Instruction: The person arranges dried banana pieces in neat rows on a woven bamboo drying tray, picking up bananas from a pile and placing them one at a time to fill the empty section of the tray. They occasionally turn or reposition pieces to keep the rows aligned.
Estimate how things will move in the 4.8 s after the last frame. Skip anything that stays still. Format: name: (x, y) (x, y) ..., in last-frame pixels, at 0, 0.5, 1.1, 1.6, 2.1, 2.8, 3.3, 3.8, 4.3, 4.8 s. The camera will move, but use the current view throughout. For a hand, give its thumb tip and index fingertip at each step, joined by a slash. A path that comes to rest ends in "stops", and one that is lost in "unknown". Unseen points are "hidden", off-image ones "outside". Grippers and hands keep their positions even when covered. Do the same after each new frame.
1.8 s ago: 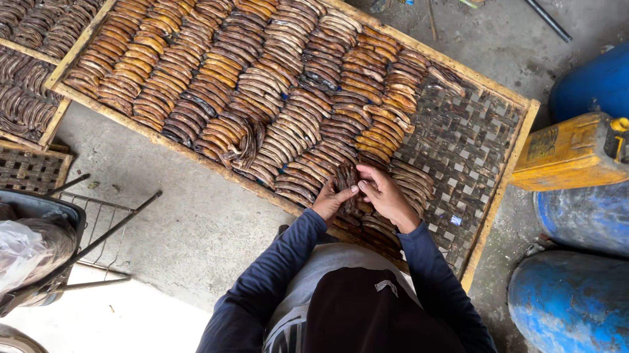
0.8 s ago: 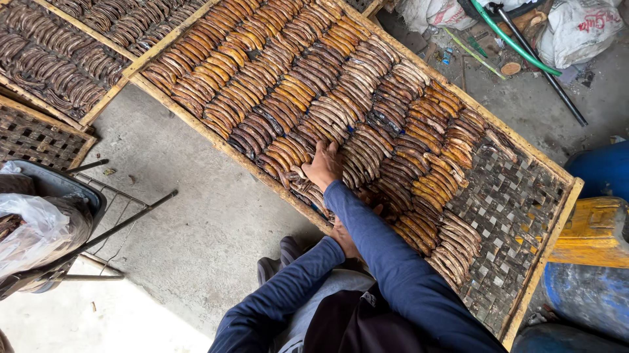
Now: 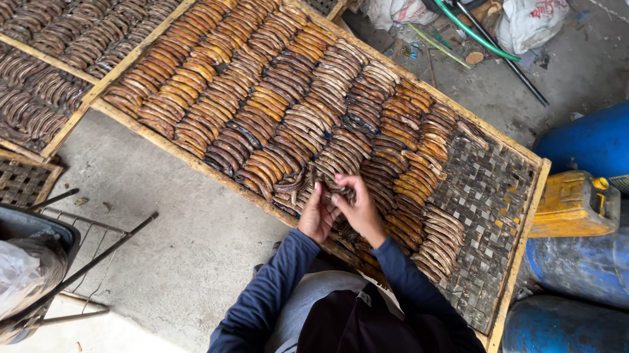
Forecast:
handful of dried banana strips: (326, 191) (350, 211) (362, 227) (365, 235) (409, 235) (396, 239) (388, 245) (405, 244) (402, 246) (391, 247)
dried banana piece: hidden (361, 198) (436, 204) (440, 207) hidden hidden hidden hidden hidden hidden
dried banana piece: hidden hidden hidden hidden hidden hidden hidden hidden (416, 243) (458, 216)
left hand: (318, 183)/(333, 187) (352, 201)/(356, 197) (366, 218)/(370, 209) (373, 236)/(371, 231) (413, 223)/(412, 222) (400, 230)/(398, 234) (394, 236)/(389, 241) (406, 234)/(406, 236) (417, 243)/(416, 241) (404, 238)/(401, 237)
right hand: (335, 198)/(340, 185) (365, 214)/(370, 202) (441, 204)/(436, 196) (448, 206)/(448, 203) (437, 221)/(439, 215) (460, 203)/(455, 199) (444, 199)/(445, 192) (445, 211)/(444, 201) (420, 249)/(418, 238) (460, 218)/(459, 213)

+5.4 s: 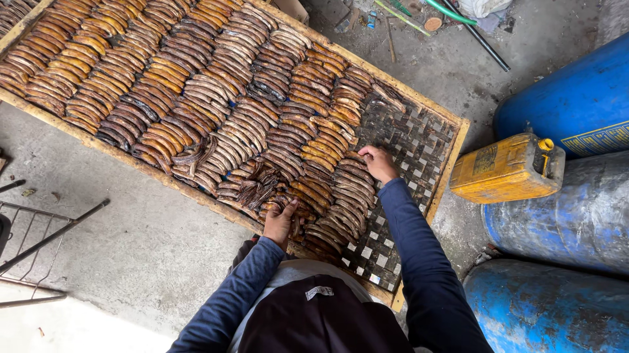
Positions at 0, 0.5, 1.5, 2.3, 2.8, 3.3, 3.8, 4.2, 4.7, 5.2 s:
handful of dried banana strips: (289, 213) (290, 212) (301, 212) (343, 156) (337, 154) (338, 156) (335, 142) (337, 146) (346, 147) (343, 142)
dried banana piece: hidden hidden hidden hidden hidden hidden hidden hidden (352, 152) (366, 150)
left hand: (294, 204)/(295, 205) (299, 201)/(298, 203) (298, 198)/(306, 191) (356, 160)/(349, 154) (351, 153)/(349, 149) (341, 138)/(345, 141) (350, 140)/(343, 138) (350, 145)/(343, 145) (352, 131)/(352, 131) (355, 142)/(354, 138)
right hand: (361, 152)/(358, 149) (367, 154)/(364, 144) (363, 160)/(359, 149) (366, 155)/(359, 147) (395, 176)/(391, 166) (357, 160)/(360, 154) (373, 154)/(374, 147) (380, 161)/(379, 157) (351, 156)/(359, 146) (380, 147)/(379, 143)

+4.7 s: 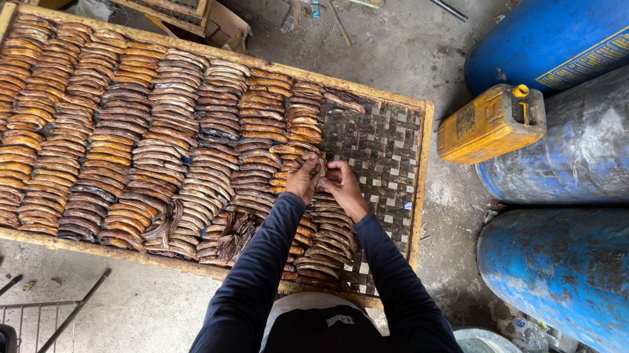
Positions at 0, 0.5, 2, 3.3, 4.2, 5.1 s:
small bunch of curved dried banana strips: (165, 222) (165, 222) (165, 222) (165, 222) (165, 217) (187, 242)
dried banana piece: (322, 174) (336, 166) hidden hidden hidden hidden
left hand: (315, 152)/(316, 152) (323, 160)/(321, 156) (335, 166)/(334, 151) (325, 159)/(325, 152) (180, 219)/(164, 214) (189, 233)/(199, 224)
right hand: (322, 178)/(327, 166) (349, 159)/(347, 156) (343, 157)/(340, 152) (371, 163)/(369, 160) (293, 231)/(293, 227) (194, 231)/(189, 215)

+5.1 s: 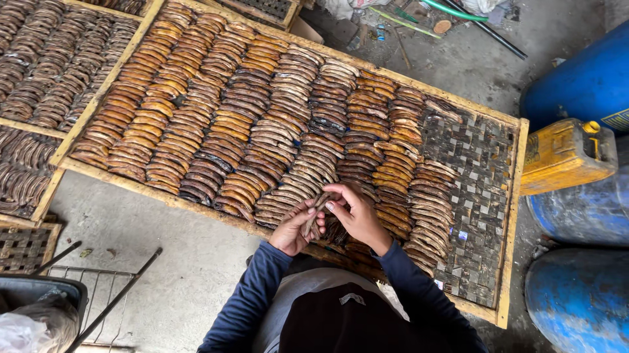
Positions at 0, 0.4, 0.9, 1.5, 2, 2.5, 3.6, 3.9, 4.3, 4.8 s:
small bunch of curved dried banana strips: (313, 216) (308, 208) (340, 202) (415, 148) (415, 149) (413, 146) hidden hidden hidden hidden
pale dried banana piece: (321, 201) (326, 203) (366, 203) (440, 155) (442, 156) (440, 155) hidden hidden hidden hidden
left hand: (312, 209)/(318, 202) (316, 207)/(315, 203) (352, 202)/(350, 199) (428, 152)/(421, 145) (424, 156)/(420, 141) (424, 134)/(422, 137) (419, 145)/(421, 143) (355, 146)/(353, 143) (328, 227)/(324, 216) (334, 227)/(328, 211)
right hand: (329, 204)/(327, 189) (330, 208)/(328, 199) (376, 203)/(380, 199) (454, 157)/(460, 153) (456, 157)/(463, 153) (459, 155)/(460, 145) (470, 152)/(468, 149) (466, 179)/(466, 177) (353, 222)/(335, 207) (343, 212)/(344, 210)

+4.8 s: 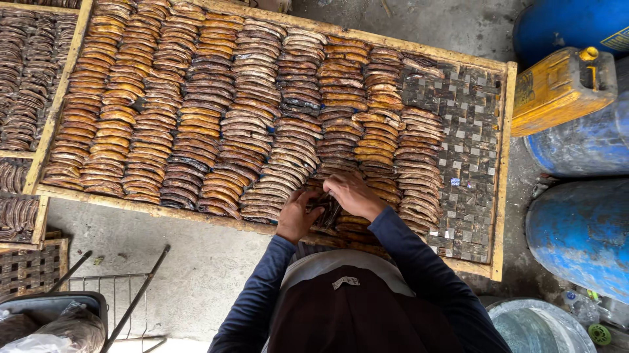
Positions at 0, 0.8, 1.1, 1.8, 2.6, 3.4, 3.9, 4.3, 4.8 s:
few dark dried banana strips: (314, 201) (338, 184) (341, 190) (350, 174) (359, 153) (401, 96) (402, 99) hidden hidden
dark dried banana piece: hidden (350, 173) (357, 174) (364, 174) (382, 153) (423, 104) (418, 111) hidden hidden
left hand: (322, 210)/(314, 194) (339, 182)/(344, 175) (349, 179)/(350, 175) (353, 179)/(351, 172) (368, 155)/(364, 149) (411, 98)/(409, 89) (418, 102)/(413, 95) (411, 96)/(410, 88) (408, 100)/(409, 95)
right hand: (329, 193)/(329, 191) (356, 174)/(356, 163) (366, 169)/(361, 161) (374, 176)/(369, 164) (401, 153)/(402, 146) (442, 101)/(443, 97) (432, 98)/(435, 88) (435, 90)/(437, 82) (440, 101)/(438, 97)

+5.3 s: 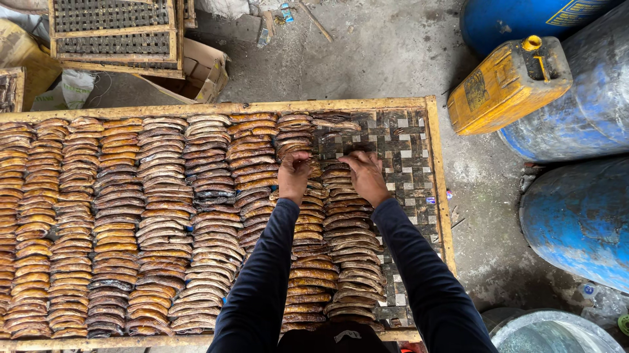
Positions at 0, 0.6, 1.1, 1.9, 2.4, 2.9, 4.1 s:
bunch of dark dried banana strips: hidden hidden hidden (257, 307) (257, 307) (261, 301) (229, 309)
left hand: (309, 161)/(308, 152) (327, 150)/(325, 141) (333, 215)/(331, 204) (232, 303)/(230, 299) (273, 313)/(243, 287) (274, 302)/(257, 288) (243, 301)/(242, 282)
right hand: (351, 168)/(337, 156) (347, 160)/(338, 154) (384, 225)/(384, 219) (406, 330)/(404, 324) (402, 311)/(396, 305) (300, 314)/(301, 306) (265, 307)/(261, 297)

